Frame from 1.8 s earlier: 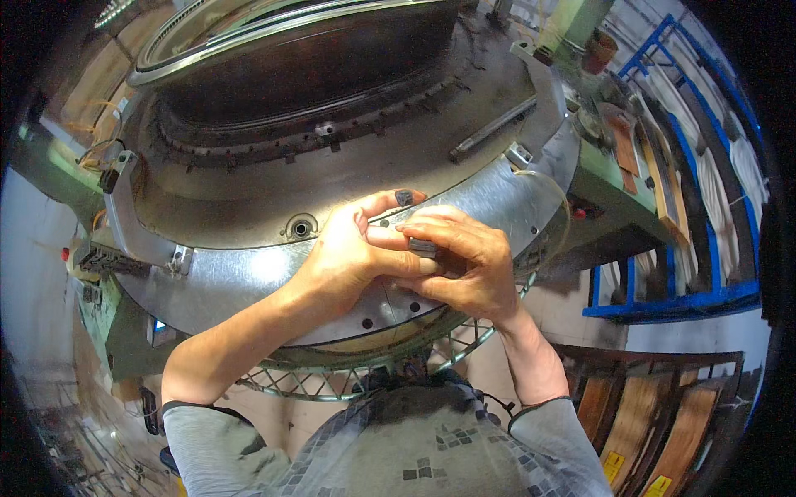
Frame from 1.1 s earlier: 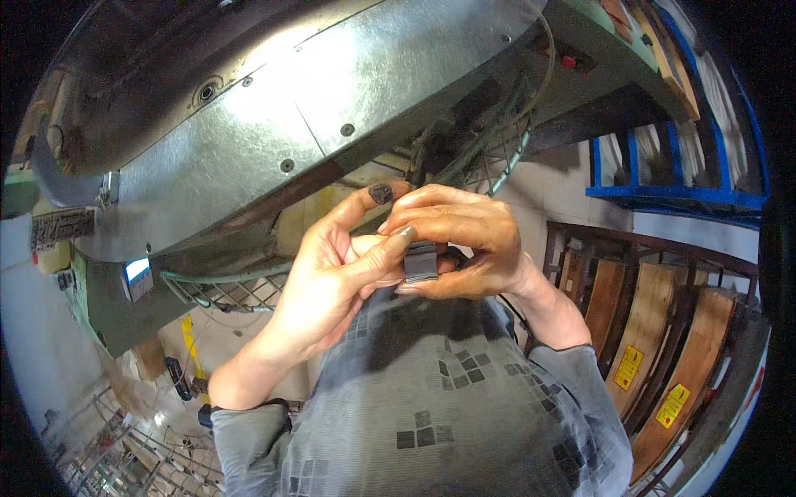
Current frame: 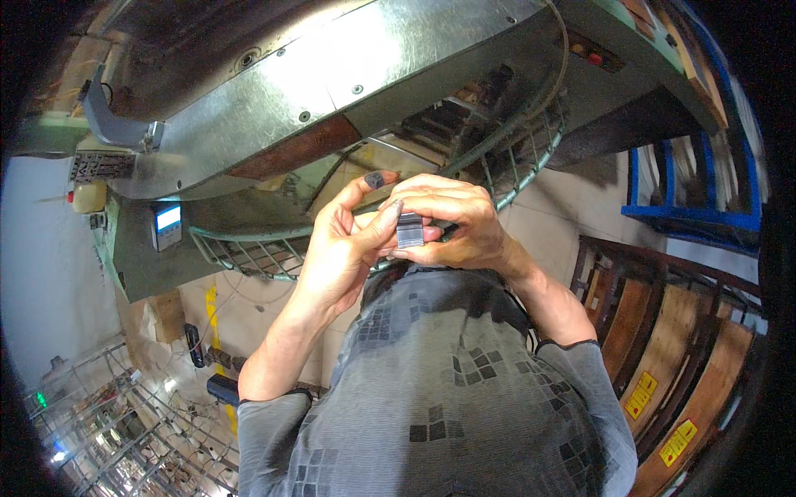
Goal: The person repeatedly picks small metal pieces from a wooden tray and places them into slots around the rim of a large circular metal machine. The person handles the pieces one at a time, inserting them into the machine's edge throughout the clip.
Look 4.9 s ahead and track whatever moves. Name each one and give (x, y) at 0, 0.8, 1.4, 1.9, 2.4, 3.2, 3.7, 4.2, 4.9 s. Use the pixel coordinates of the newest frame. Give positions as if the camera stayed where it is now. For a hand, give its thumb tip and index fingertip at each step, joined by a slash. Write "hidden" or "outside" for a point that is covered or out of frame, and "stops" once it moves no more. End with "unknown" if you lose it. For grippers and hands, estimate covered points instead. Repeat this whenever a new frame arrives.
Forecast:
stack of thin metal sinker plates: (409, 231) (389, 174) outside hidden hidden hidden hidden hidden hidden
left hand: (395, 207)/(394, 176) (392, 181)/(354, 104) outside unknown
right hand: (405, 251)/(396, 209) (390, 189)/(374, 142) outside unknown

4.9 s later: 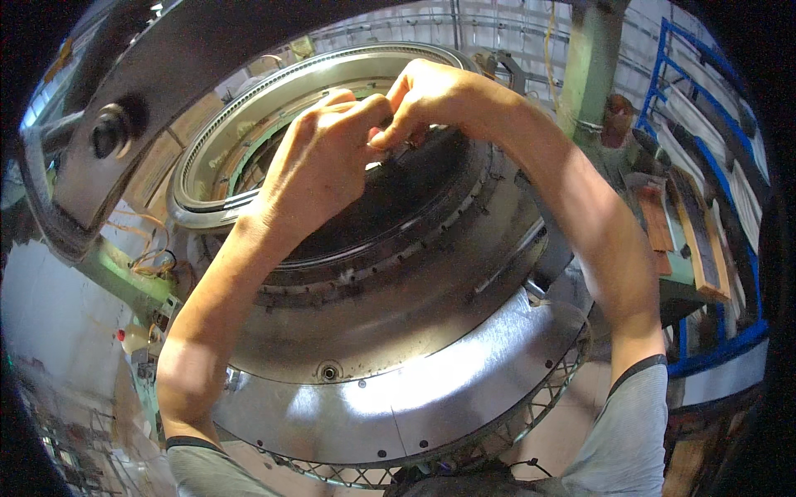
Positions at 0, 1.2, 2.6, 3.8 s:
stack of thin metal sinker plates: (386, 157) (399, 148) (390, 152) hidden
left hand: (362, 145)/(383, 122) (373, 138)/(393, 121) (377, 166)/(370, 139) (414, 260)/(380, 218)
right hand: (378, 150)/(385, 142) (382, 139)/(381, 134) (398, 135)/(395, 125) (402, 251)/(400, 237)

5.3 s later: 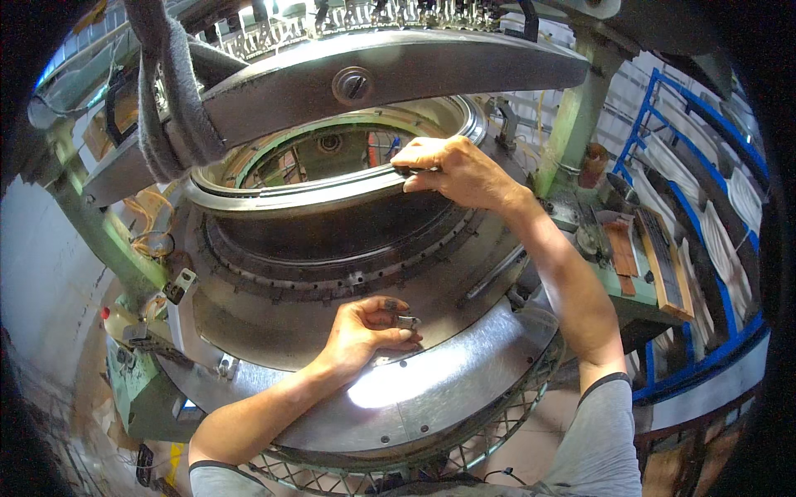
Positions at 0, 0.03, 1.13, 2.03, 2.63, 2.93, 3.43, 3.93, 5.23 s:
right hand: (411, 187)/(396, 161) (410, 187)/(395, 161) (413, 193)/(397, 159) (426, 190)/(407, 156) (424, 186)/(407, 155) (426, 185)/(411, 152) (426, 184)/(415, 158) (416, 165)/(408, 149) (423, 141)/(415, 126)

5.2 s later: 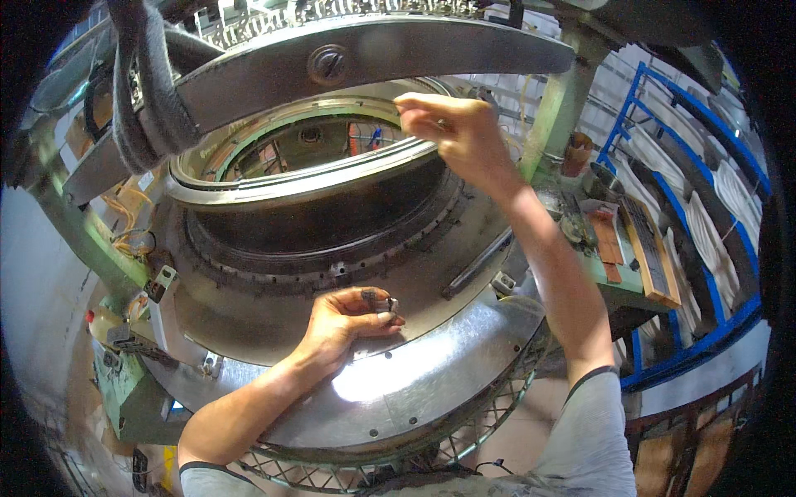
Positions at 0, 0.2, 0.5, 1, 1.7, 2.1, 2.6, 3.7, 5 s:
stack of thin metal sinker plates: (386, 304) (381, 297) (384, 303) (369, 286) stops
left hand: (386, 314)/(387, 295) (382, 306)/(380, 291) (385, 310)/(384, 294) (373, 294)/(371, 281) (368, 291)/(365, 274) (368, 288)/(366, 273) (373, 295)/(371, 279) stops
right hand: (404, 129)/(396, 114) (431, 181)/(426, 176) (415, 147)/(416, 142) (421, 273)/(403, 239) (406, 228)/(402, 213) (398, 271)/(394, 250) (377, 293)/(377, 288) (379, 279)/(378, 281) (374, 278)/(377, 280)

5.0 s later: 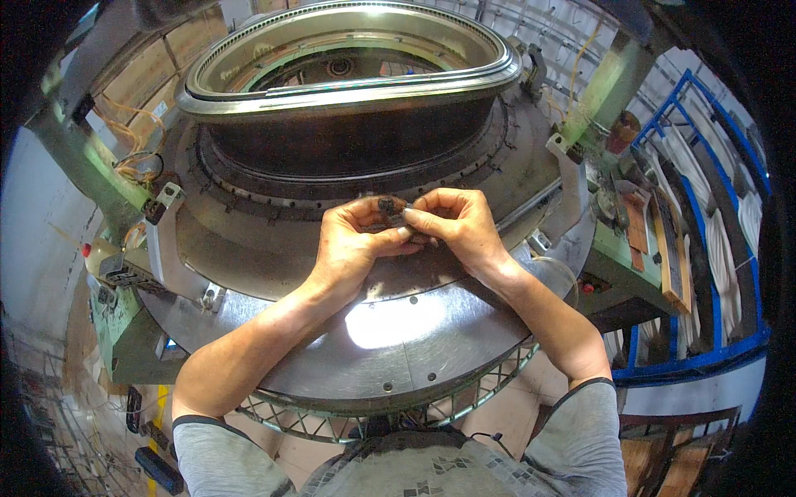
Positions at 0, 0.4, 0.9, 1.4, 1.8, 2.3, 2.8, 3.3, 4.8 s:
stack of thin metal sinker plates: (398, 219) (404, 221) (406, 221) (406, 214) (402, 214) (417, 241) (424, 261) (425, 258) (395, 237)
single thin metal sinker plate: hidden hidden (414, 208) (417, 206) (430, 202) (452, 91) (447, 91) (443, 82) hidden
left hand: (408, 230)/(409, 212) (412, 233)/(411, 211) (413, 234)/(412, 210) (408, 231)/(409, 208) (405, 232)/(405, 212) (417, 256)/(417, 234) (424, 274)/(430, 250) (424, 272)/(428, 248) (402, 246)/(391, 226)
right hand: (407, 213)/(409, 217) (414, 203)/(414, 215) (415, 204)/(416, 214) (423, 193)/(421, 199) (435, 188)/(445, 194) (455, 102)/(459, 105) (453, 102)/(451, 92) (442, 102)/(447, 90) (414, 242)/(406, 231)

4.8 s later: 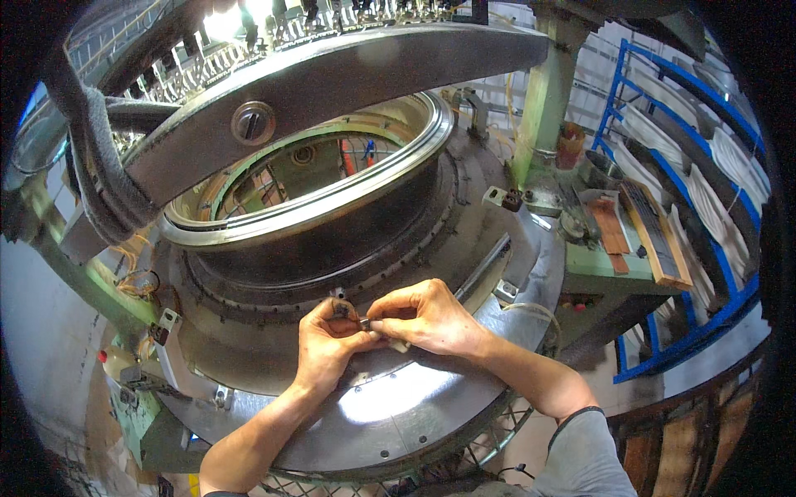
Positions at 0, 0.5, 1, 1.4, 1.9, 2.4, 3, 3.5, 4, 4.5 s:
stack of thin metal sinker plates: (366, 324) (368, 324) (367, 325) (364, 323) (369, 333) (374, 342) (393, 339) (393, 339) (390, 341) (376, 328)
left hand: (374, 330)/(361, 315) (376, 330)/(359, 320) (374, 333)/(365, 331) (367, 330)/(357, 323) (371, 349)/(371, 303) (378, 344)/(378, 326) (396, 349)/(395, 329) (394, 348)/(384, 331) (392, 351)/(379, 337) (378, 338)/(368, 323)
right hand: (382, 325)/(374, 317) (378, 331)/(375, 316) (375, 331)/(372, 317) (370, 340)/(364, 316) (379, 368)/(372, 345) (538, 314)/(560, 305) (547, 311)/(551, 300) stops

